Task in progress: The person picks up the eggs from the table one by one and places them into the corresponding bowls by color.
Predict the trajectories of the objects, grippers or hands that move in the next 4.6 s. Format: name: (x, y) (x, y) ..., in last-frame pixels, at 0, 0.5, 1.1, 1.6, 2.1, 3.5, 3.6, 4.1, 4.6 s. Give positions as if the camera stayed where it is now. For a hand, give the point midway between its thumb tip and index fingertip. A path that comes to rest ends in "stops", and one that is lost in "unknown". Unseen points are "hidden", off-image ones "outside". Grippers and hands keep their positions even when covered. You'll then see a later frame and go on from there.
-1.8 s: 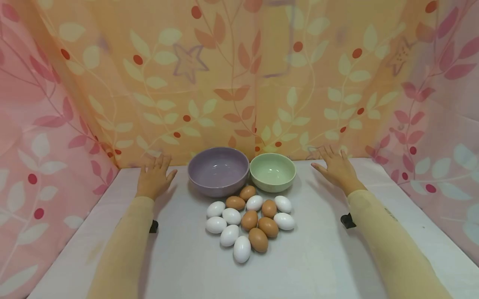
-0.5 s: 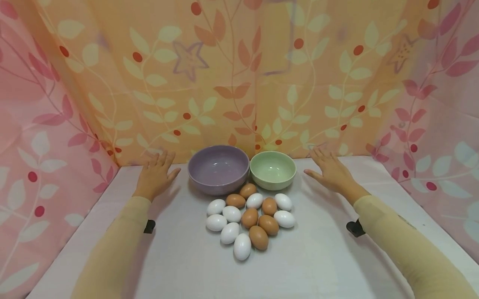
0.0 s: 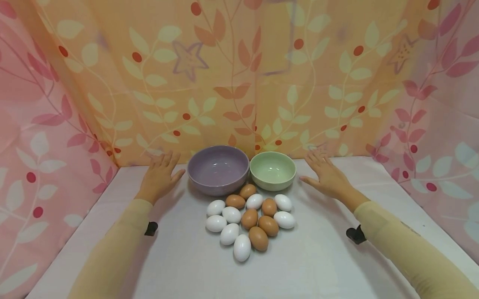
left hand: (179, 162) (182, 162) (186, 163) (188, 161) (186, 160) (187, 167) stops
right hand: (304, 167) (299, 171) (296, 174) (296, 173) (296, 176) (287, 192) (287, 193) (285, 197) (284, 199)

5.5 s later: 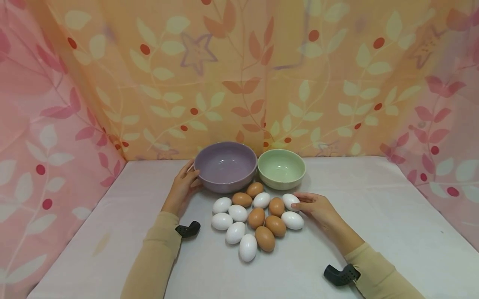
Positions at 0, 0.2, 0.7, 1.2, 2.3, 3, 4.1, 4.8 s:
white egg: (291, 203) (292, 202) (293, 198) (286, 190) (258, 169) (238, 159) (218, 167) (218, 175)
right hand: (291, 199) (291, 200) (294, 196) (287, 186) (258, 168) (238, 158) (216, 166) (215, 175)

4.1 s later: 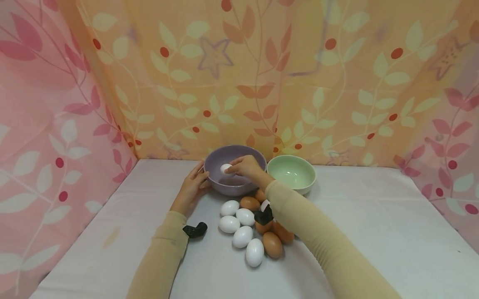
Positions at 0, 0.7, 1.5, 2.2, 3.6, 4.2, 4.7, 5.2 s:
white egg: (228, 169) (228, 177) (228, 179) (228, 180) (239, 176) stops
right hand: (226, 169) (225, 178) (225, 181) (226, 182) (275, 178) (289, 191) (296, 198) (301, 204)

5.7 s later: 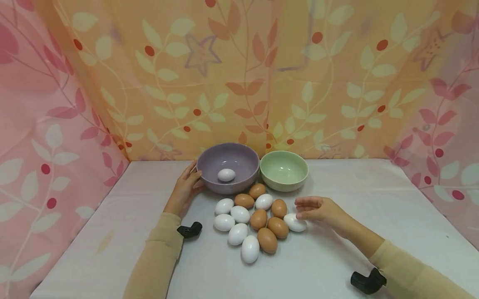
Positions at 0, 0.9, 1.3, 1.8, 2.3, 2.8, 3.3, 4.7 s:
white egg: (295, 223) (294, 222) (295, 222) (293, 212) (285, 198) (267, 186) (255, 176) (232, 159)
right hand: (295, 210) (294, 218) (293, 220) (292, 209) (284, 196) (266, 184) (254, 173) (230, 156)

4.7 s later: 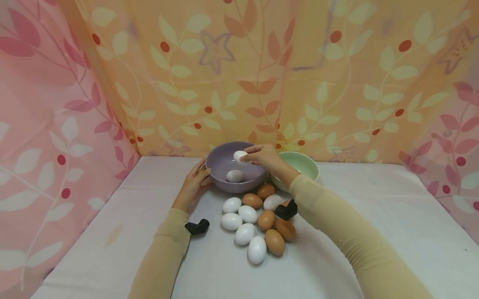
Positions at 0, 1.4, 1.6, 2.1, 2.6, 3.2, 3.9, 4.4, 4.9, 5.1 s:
white egg: (242, 158) (238, 159) (238, 160) (237, 164) (236, 169) stops
right hand: (240, 156) (237, 157) (236, 158) (235, 162) (234, 168) (235, 170) (247, 157) (266, 166) (280, 174) (285, 176)

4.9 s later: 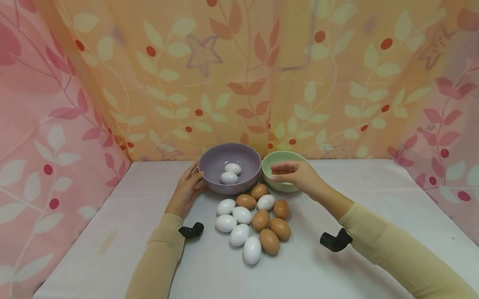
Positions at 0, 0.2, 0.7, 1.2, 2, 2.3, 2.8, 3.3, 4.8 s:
brown egg: (281, 208) (281, 208) (281, 208) (281, 208) (281, 208) (281, 208) (281, 209) (281, 208) (283, 176)
right hand: (271, 173) (276, 175) (283, 184) (285, 193) (285, 204) (283, 206) (280, 207) (279, 207) (282, 173)

